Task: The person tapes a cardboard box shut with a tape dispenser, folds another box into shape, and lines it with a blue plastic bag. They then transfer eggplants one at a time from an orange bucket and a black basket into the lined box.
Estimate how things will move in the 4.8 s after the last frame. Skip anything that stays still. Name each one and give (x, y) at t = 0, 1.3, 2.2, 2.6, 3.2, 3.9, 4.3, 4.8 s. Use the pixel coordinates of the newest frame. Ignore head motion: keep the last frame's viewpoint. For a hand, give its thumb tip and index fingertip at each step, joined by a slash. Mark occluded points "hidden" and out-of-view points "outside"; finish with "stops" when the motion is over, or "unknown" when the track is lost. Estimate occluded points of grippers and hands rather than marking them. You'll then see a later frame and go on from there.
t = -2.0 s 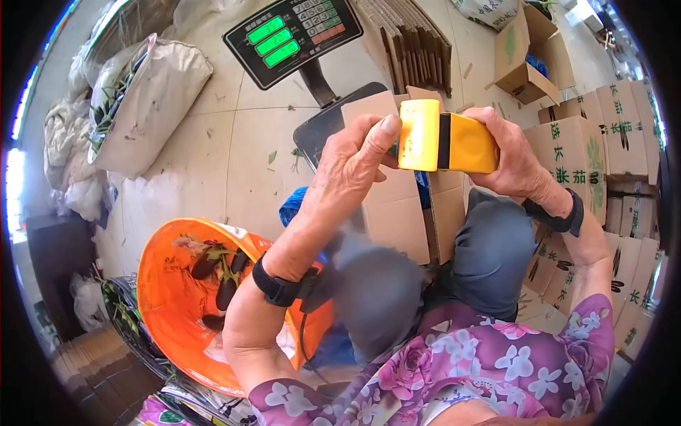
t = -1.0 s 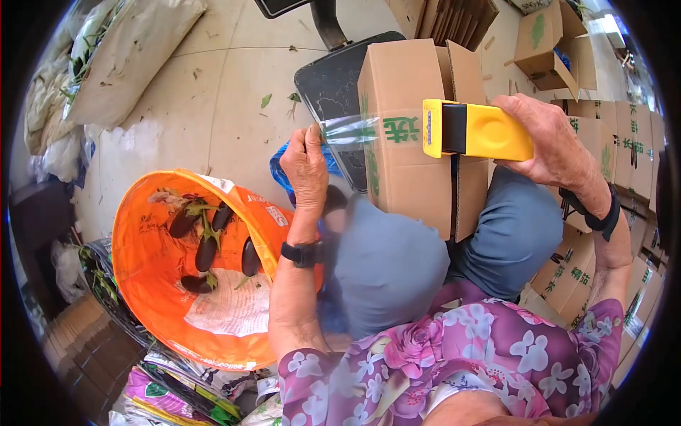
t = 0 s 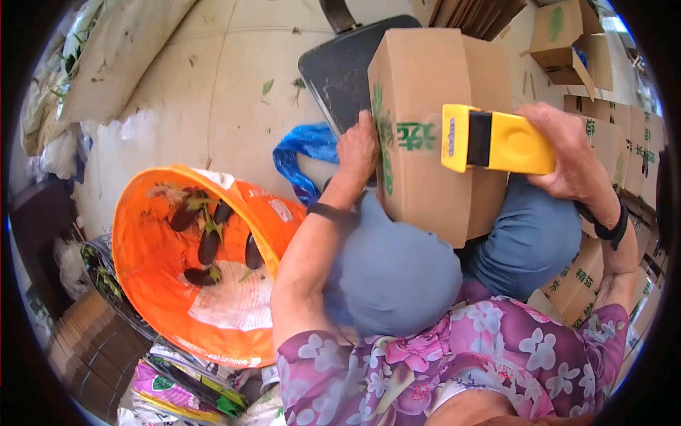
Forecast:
yellow tape dispenser: (496, 141) (534, 144) (523, 146) (474, 118) (492, 124) (484, 138) (495, 143) (462, 106)
filled cardboard box with green print: (438, 138) (447, 132) (425, 130) (425, 120) (402, 113) (400, 111) (395, 117) (427, 112)
left hand: (371, 125)/(367, 123) (466, 54)/(455, 37) (376, 110)/(389, 123) (336, 61)/(341, 66) (346, 58)/(337, 63) (327, 60)/(333, 76) (335, 94)/(359, 109) (349, 46)/(349, 51)
right hand: (527, 161)/(521, 114) (552, 157)/(555, 126) (533, 156)/(536, 130) (494, 147)/(507, 107) (510, 154)/(523, 116) (491, 156)/(500, 130) (500, 157)/(508, 132) (489, 137)/(501, 92)

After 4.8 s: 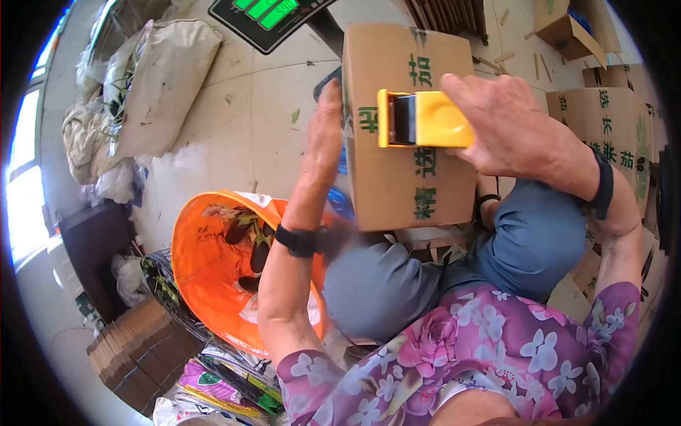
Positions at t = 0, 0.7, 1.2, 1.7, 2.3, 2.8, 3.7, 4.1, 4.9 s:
yellow tape dispenser: (424, 119) (501, 138) (519, 149) (447, 122) (487, 114) (557, 73) (539, 85) (542, 107) (521, 138)
filled cardboard box with green print: (410, 128) (374, 127) (366, 126) (371, 123) (382, 123) (473, 139) (414, 137) (416, 141) (415, 124)
left hand: (327, 87)/(340, 86) (320, 82)/(322, 98) (310, 83)/(314, 106) (317, 78)/(324, 101) (335, 81)/(330, 82) (499, 169)/(515, 119) (315, 94)/(322, 96) (309, 100)/(328, 94) (439, 83)/(419, 65)
right hand: (461, 141)/(459, 95) (513, 154)/(520, 127) (523, 160)/(531, 137) (456, 131)/(457, 118) (498, 130)/(500, 112) (568, 63)/(552, 62) (560, 67)/(531, 73) (556, 86)/(535, 94) (531, 137)/(508, 119)

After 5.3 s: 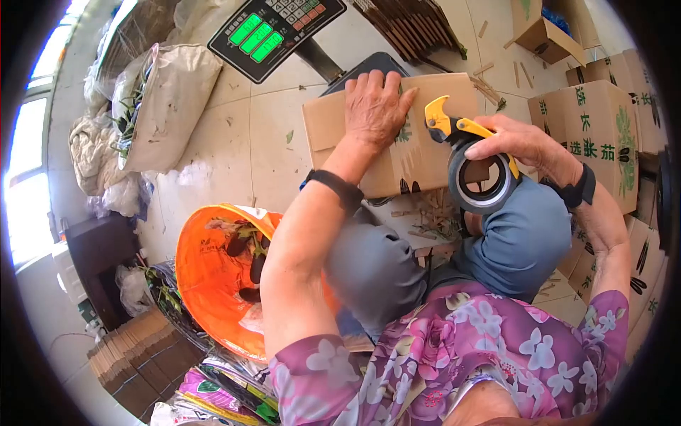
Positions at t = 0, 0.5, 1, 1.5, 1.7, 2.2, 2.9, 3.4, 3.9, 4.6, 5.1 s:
yellow tape dispenser: (476, 154) (474, 153) (419, 126) (378, 135) (382, 126) (385, 126) (378, 133) (389, 133) (402, 131) (515, 128) (509, 134)
filled cardboard box with green print: (392, 135) (390, 137) (389, 141) (389, 141) (389, 141) (389, 141) (380, 144) (387, 144) (361, 152) (399, 143) (414, 130)
left hand: (409, 91)/(394, 83) (346, 88)/(332, 85) (337, 123)/(368, 126) (333, 136)/(348, 141) (274, 148)/(282, 150) (266, 159)/(272, 166) (331, 141)/(332, 148) (335, 144)/(334, 146) (306, 114)/(319, 107) (325, 111)/(314, 108) (317, 109)/(317, 115)
right hand: (474, 154)/(467, 143) (471, 158)/(470, 146) (429, 169)/(427, 110) (402, 169)/(387, 112) (405, 166)/(390, 111) (413, 154)/(401, 106) (397, 156)/(393, 117) (412, 155)/(400, 112) (425, 154)/(411, 111) (525, 145)/(527, 110) (513, 152)/(518, 124)

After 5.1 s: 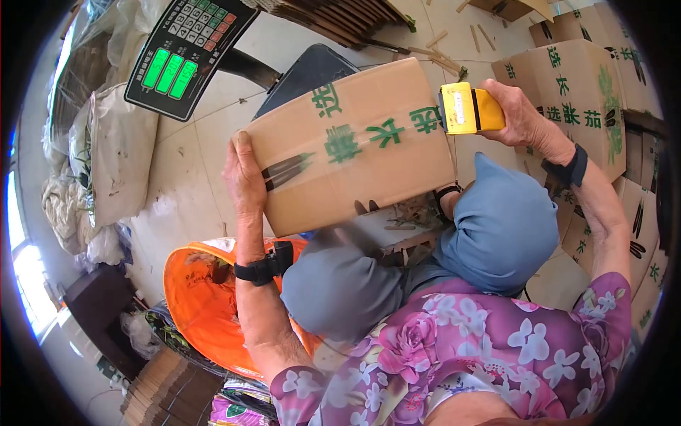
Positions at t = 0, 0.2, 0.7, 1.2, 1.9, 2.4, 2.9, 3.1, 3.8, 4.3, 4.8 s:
yellow tape dispenser: (471, 110) (449, 131) (463, 134) (433, 124) (463, 126) (501, 135) (523, 140) (532, 142) (564, 151) stops
filled cardboard box with green print: (346, 147) (342, 152) (336, 153) (334, 155) (329, 153) (406, 137) (474, 95) (558, 68) hidden hidden hidden
left hand: (241, 133)/(247, 135) (226, 140)/(236, 143) (220, 142)/(231, 148) (219, 142)/(239, 146) (211, 151)/(238, 130) unknown
right hand: (478, 130)/(481, 98) (457, 145)/(461, 112) (470, 147)/(475, 123) (425, 128)/(421, 117) (463, 142)/(467, 116) (451, 108)/(427, 113) (512, 115)/(480, 113) (569, 138)/(536, 125) (626, 200)/(613, 182) (632, 187)/(640, 173) (628, 187)/(639, 185)

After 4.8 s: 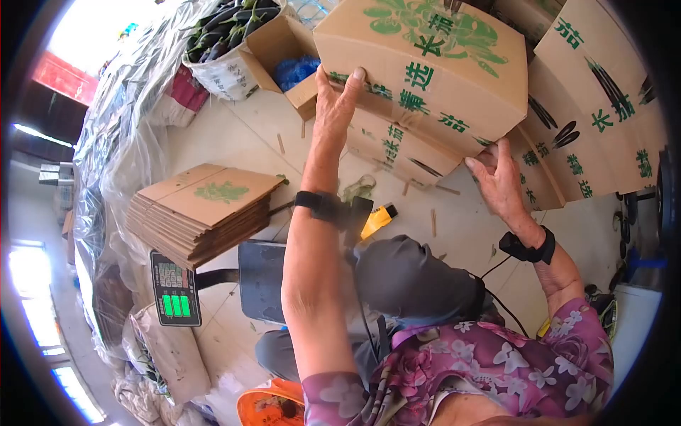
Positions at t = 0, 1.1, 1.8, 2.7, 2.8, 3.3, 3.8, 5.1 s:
empty foldable cardboard box: (211, 192) (211, 192) (211, 192) (248, 151) (259, 144) (272, 145) (289, 341) (292, 337)
left hand: (362, 68)/(340, 62) (306, 247)/(309, 241) (313, 249)/(316, 241) (329, 266)/(329, 257) (334, 261)/(335, 252) (287, 286)/(285, 271) (216, 385)/(207, 367) (253, 392)/(252, 392)
right hand: (470, 160)/(487, 133) (374, 150)/(367, 138) (255, 192)/(254, 171) (316, 148)/(305, 126) (301, 141)/(304, 122) (392, 100)/(381, 84) (381, 332)/(375, 316) (234, 310)/(237, 294)

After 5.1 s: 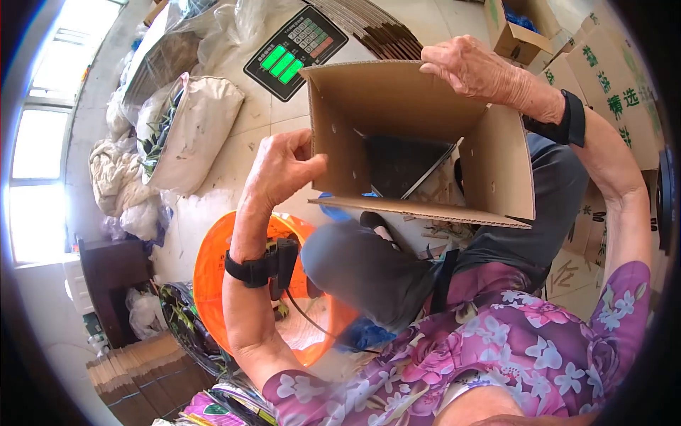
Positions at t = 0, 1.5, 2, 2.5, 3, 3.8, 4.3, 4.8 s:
empty foldable cardboard box: (415, 144) (408, 136) (399, 129) (405, 142) (415, 141) (409, 146) (411, 155) (396, 160)
left hand: (323, 157)/(312, 162) (345, 141)/(349, 126) (328, 160)/(304, 127) (344, 139)/(317, 121) (336, 107)/(327, 93) (308, 101)/(330, 96) (341, 110)/(333, 102) (337, 94)/(332, 97)
right hand: (427, 67)/(439, 62) (411, 140)/(380, 120) (413, 147)/(379, 133) (430, 127)/(415, 84) (440, 114)/(423, 81) (464, 83)/(462, 64) (474, 94)/(467, 70) (518, 182)/(518, 164)

